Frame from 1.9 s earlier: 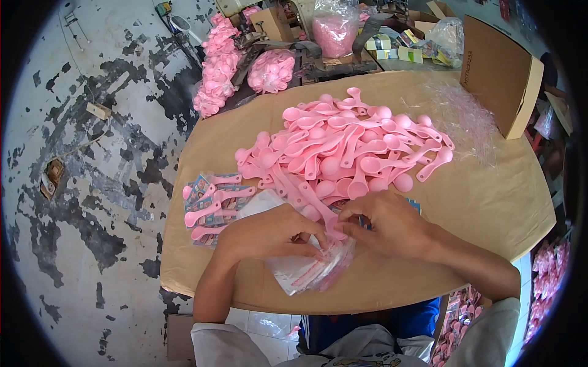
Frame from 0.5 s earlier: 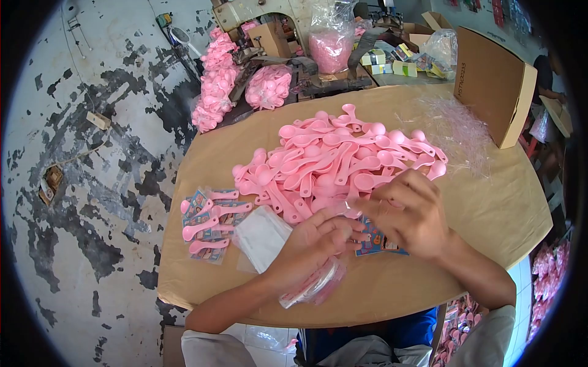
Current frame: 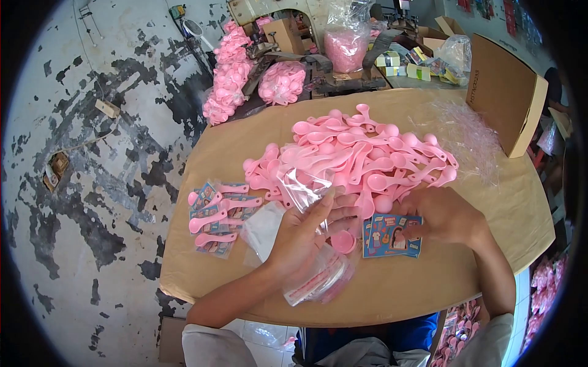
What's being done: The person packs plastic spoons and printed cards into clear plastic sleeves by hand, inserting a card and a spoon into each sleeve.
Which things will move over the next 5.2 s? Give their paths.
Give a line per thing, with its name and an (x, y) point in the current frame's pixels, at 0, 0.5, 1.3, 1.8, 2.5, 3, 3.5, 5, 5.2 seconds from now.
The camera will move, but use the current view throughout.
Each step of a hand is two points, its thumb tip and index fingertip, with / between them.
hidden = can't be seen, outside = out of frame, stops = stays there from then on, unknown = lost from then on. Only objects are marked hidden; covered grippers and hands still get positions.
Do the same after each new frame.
clear plastic sleeve: (306, 183) (293, 184) (324, 200) (348, 220) (273, 187) (275, 180) (296, 191) (391, 268) (389, 273)
blue printed card: (393, 234) (395, 183) (346, 216) (343, 212) (243, 183) (248, 180) (271, 190) (390, 288) (387, 293)
pink plastic spoon: hidden hidden hidden hidden hidden (373, 146) (356, 197) (394, 259) (394, 263)
left hand: (327, 195)/(341, 189) (312, 184)/(333, 184) (340, 210)/(350, 186) (341, 210)/(346, 188) (280, 189)/(269, 152) (268, 177)/(266, 147) (292, 189)/(290, 156) (373, 238)/(383, 230) (373, 241)/(382, 235)
right hand: (403, 237)/(406, 217) (401, 192)/(397, 190) (363, 231)/(351, 223) (362, 223)/(354, 218) (342, 223)/(324, 219) (389, 162)/(388, 154) (379, 212)/(371, 195) (395, 226)/(392, 212) (398, 223)/(402, 211)

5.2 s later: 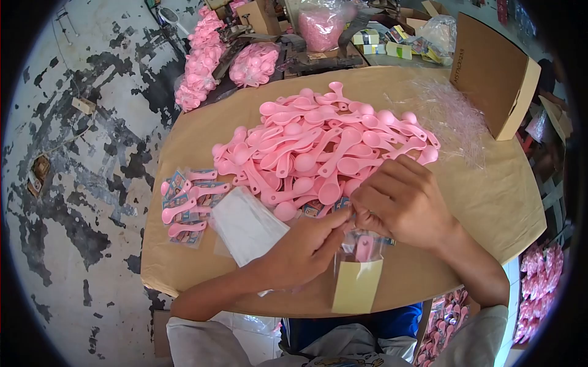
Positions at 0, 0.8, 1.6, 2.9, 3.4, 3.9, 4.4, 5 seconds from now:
clear plastic sleeve: (358, 264) (350, 209) (357, 227) hidden (206, 195) stops
blue printed card: (356, 286) (353, 241) (357, 239) hidden (203, 197) stops
pink plastic spoon: (364, 253) (353, 209) (359, 204) hidden (204, 194) stops
clear plastic sleeve: hidden hidden hidden (245, 249) (254, 240) (306, 201) (274, 171) (271, 176)
blue printed card: (365, 225) (365, 225) (365, 225) (365, 225) (365, 225) (365, 225) (364, 223) (350, 171)
left hand: (341, 228)/(352, 221) (326, 191)/(345, 187) (324, 201)/(338, 198) (219, 247)/(228, 229) outside (304, 190)/(338, 181) (285, 157)/(298, 153) (288, 159)/(300, 147)
right hand: (368, 209)/(370, 196) (356, 212)/(350, 196) (383, 203)/(364, 201) (314, 224)/(315, 212) (346, 195)/(338, 174) (355, 228)/(357, 215) (364, 219)/(378, 206) (356, 167)/(350, 160)

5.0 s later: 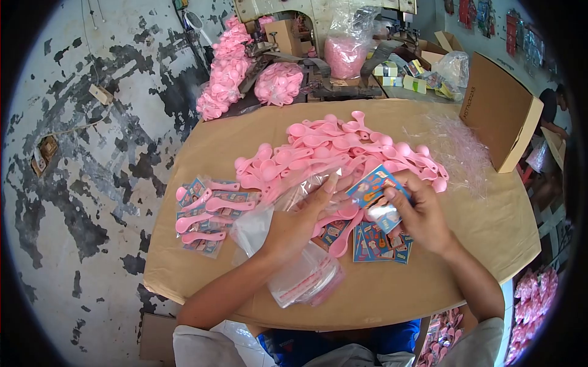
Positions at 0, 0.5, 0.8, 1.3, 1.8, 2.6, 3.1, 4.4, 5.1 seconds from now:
clear plastic sleeve: (301, 195) (308, 192) (299, 185) (337, 203) (353, 227) (285, 174) (300, 186) (364, 223) (365, 246)
blue printed card: (379, 195) (364, 202) (376, 184) (352, 207) (343, 219) (253, 173) (279, 184) (366, 254) (363, 275)
pink plastic spoon: hidden hidden hidden hidden hidden hidden (386, 190) (374, 215) (377, 245)
left hand: (331, 181)/(336, 170) (328, 183)/(334, 176) (319, 173)/(328, 165) (360, 215)/(363, 201) (360, 230)/(363, 198) (298, 184)/(289, 143) (317, 194)/(310, 153) (369, 245)/(372, 213) (357, 221)/(365, 207)
right hand: (387, 192)/(380, 186) (376, 213)/(370, 208) (384, 197)/(379, 191) (371, 222)/(363, 220) (361, 233)/(354, 219) (355, 225)/(347, 216) (391, 211)/(384, 193) (419, 171)/(412, 168) (394, 209)/(391, 187)

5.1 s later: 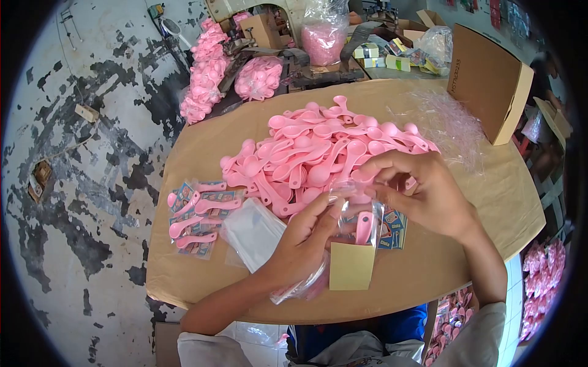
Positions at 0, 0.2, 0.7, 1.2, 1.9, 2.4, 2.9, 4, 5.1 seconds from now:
clear plastic sleeve: (355, 234) (354, 243) (358, 242) (348, 222) (343, 234) (346, 221) (343, 222) (353, 240) (181, 210)
blue printed card: (352, 266) (351, 273) (349, 272) (350, 250) (345, 254) (348, 253) (345, 249) (354, 251) (177, 214)
pink plastic spoon: (363, 233) (365, 240) (367, 244) (356, 213) (348, 220) (350, 219) (349, 217) (355, 219) (190, 198)
left hand: (339, 209)/(349, 193) (338, 217)/(345, 194) (341, 213)/(354, 192) (334, 198)/(351, 195) (334, 201)/(349, 193) (336, 204)/(347, 196) (336, 204)/(350, 200) (329, 230)/(335, 225) (276, 274)/(277, 264)
right hand: (377, 193)/(370, 170) (361, 202)/(361, 187) (389, 190)/(397, 182) (453, 113)/(444, 99) (359, 219)/(351, 206) (368, 193)/(360, 196) (359, 214)/(353, 208) (386, 212)/(371, 218) (298, 244)/(309, 235)

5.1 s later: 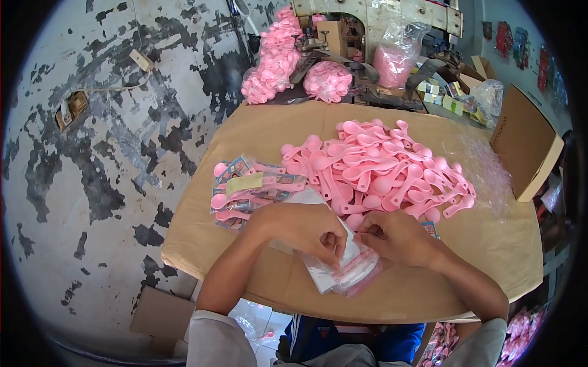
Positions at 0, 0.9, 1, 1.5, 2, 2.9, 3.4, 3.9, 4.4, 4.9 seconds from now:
clear plastic sleeve: (250, 181) (244, 173) (243, 178) (232, 175) (237, 151) (240, 155) stops
blue printed card: (244, 183) (240, 177) (238, 182) (230, 176) hidden hidden (238, 158) stops
pink plastic spoon: (264, 172) (243, 175) (243, 178) (232, 175) (245, 146) (238, 157) stops
clear plastic sleeve: (326, 243) (326, 243) (326, 243) (326, 243) (326, 243) (326, 243) (344, 253) (348, 178) (347, 181) (376, 198)
blue printed card: hidden hidden hidden hidden hidden hidden (423, 246) (417, 241) (403, 201) (391, 202)
left hand: (332, 266)/(332, 257) (231, 162)/(234, 150) (240, 161)/(238, 143) (245, 187)/(232, 156) (246, 157)/(251, 141) (281, 179)/(282, 160) (364, 254)/(374, 232) (377, 168)/(383, 163) (371, 169)/(379, 167) (387, 194)/(394, 191)
right hand: (359, 241)/(367, 236) (370, 233)/(373, 234) (369, 234)/(373, 235) (370, 231)/(374, 231) (371, 229)/(372, 229) (372, 224)/(368, 221) (400, 198)/(397, 190) (427, 237)/(424, 219) (416, 208)/(411, 203) (409, 215)/(399, 212)

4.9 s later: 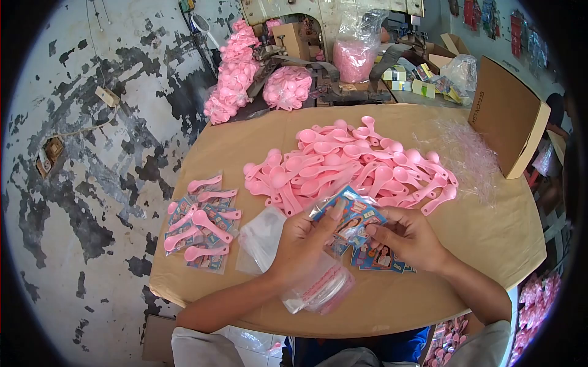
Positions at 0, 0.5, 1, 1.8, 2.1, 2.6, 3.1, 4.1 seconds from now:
clear plastic sleeve: (335, 213) (341, 219) (333, 227) (328, 234) (327, 220) (304, 202) (303, 189) (440, 231)
blue printed card: (349, 217) (349, 221) (339, 228) (316, 234) (306, 222) (285, 202) (280, 191) (444, 254)
pink plastic spoon: hidden hidden hidden hidden hidden (407, 191) (404, 188) (445, 228)
left hand: (340, 211)/(352, 204) (330, 215)/(346, 196) (328, 218)/(344, 193) (358, 256)/(348, 209) (350, 243)/(331, 200) (321, 210)/(303, 174) (304, 189)/(280, 156) (411, 251)/(411, 194)
right hand: (371, 229)/(361, 225) (370, 235)/(360, 231) (369, 242)/(354, 233) (385, 230)/(373, 220) (394, 209)/(382, 213) (411, 204)/(402, 191) (408, 205)/(399, 192) (450, 198)/(452, 200)

